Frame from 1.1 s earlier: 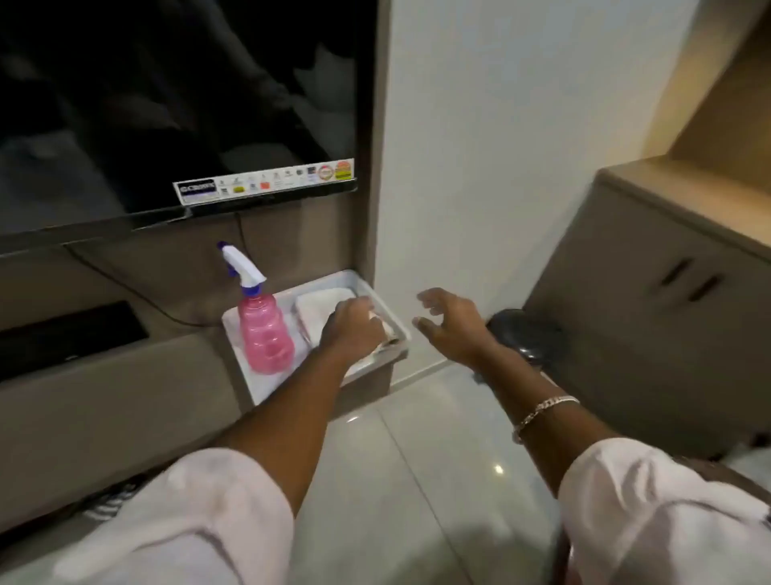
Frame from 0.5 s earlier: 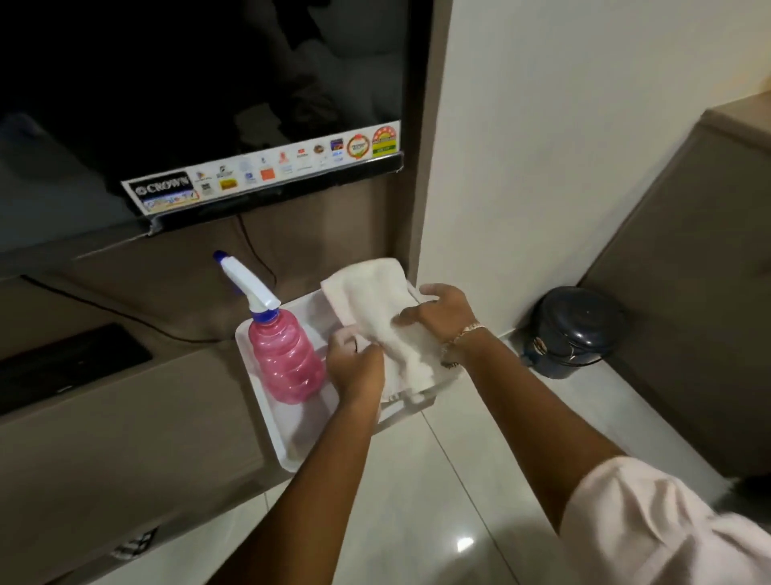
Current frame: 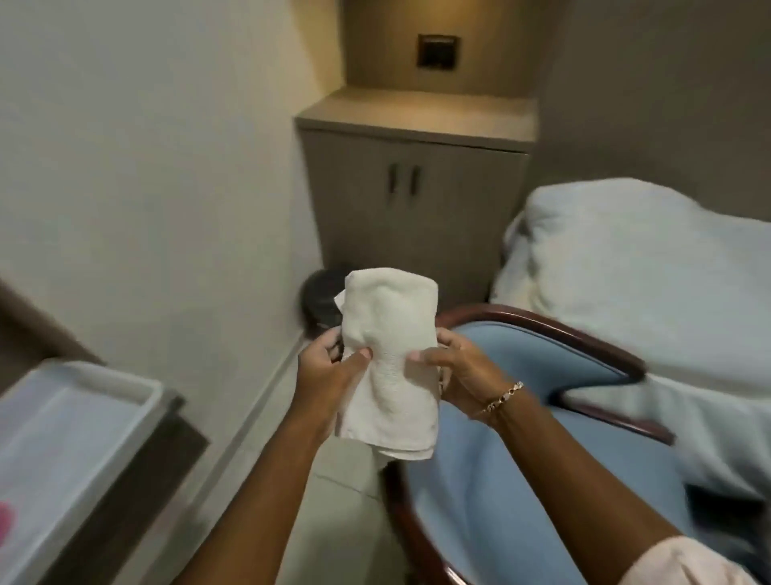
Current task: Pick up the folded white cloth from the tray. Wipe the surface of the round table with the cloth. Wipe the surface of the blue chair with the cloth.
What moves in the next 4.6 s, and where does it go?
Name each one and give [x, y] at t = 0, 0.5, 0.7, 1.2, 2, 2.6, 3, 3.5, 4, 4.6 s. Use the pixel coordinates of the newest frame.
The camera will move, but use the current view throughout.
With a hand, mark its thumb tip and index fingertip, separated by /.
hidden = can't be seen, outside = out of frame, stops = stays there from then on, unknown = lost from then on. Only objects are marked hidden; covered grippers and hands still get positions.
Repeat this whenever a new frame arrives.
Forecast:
folded white cloth: [389, 362] outside outside outside outside outside outside [601, 507] [623, 579] [541, 523]
left hand: [373, 354]/[368, 332] outside outside [678, 508]/[662, 464] outside outside outside/[769, 509] [606, 562]/[533, 531] [551, 564]/[484, 528] [442, 458]/[399, 407]
right hand: [406, 369]/[408, 349] outside outside [755, 562]/outside outside outside outside [587, 516]/[572, 482] outside/[591, 567] [538, 528]/[520, 504]

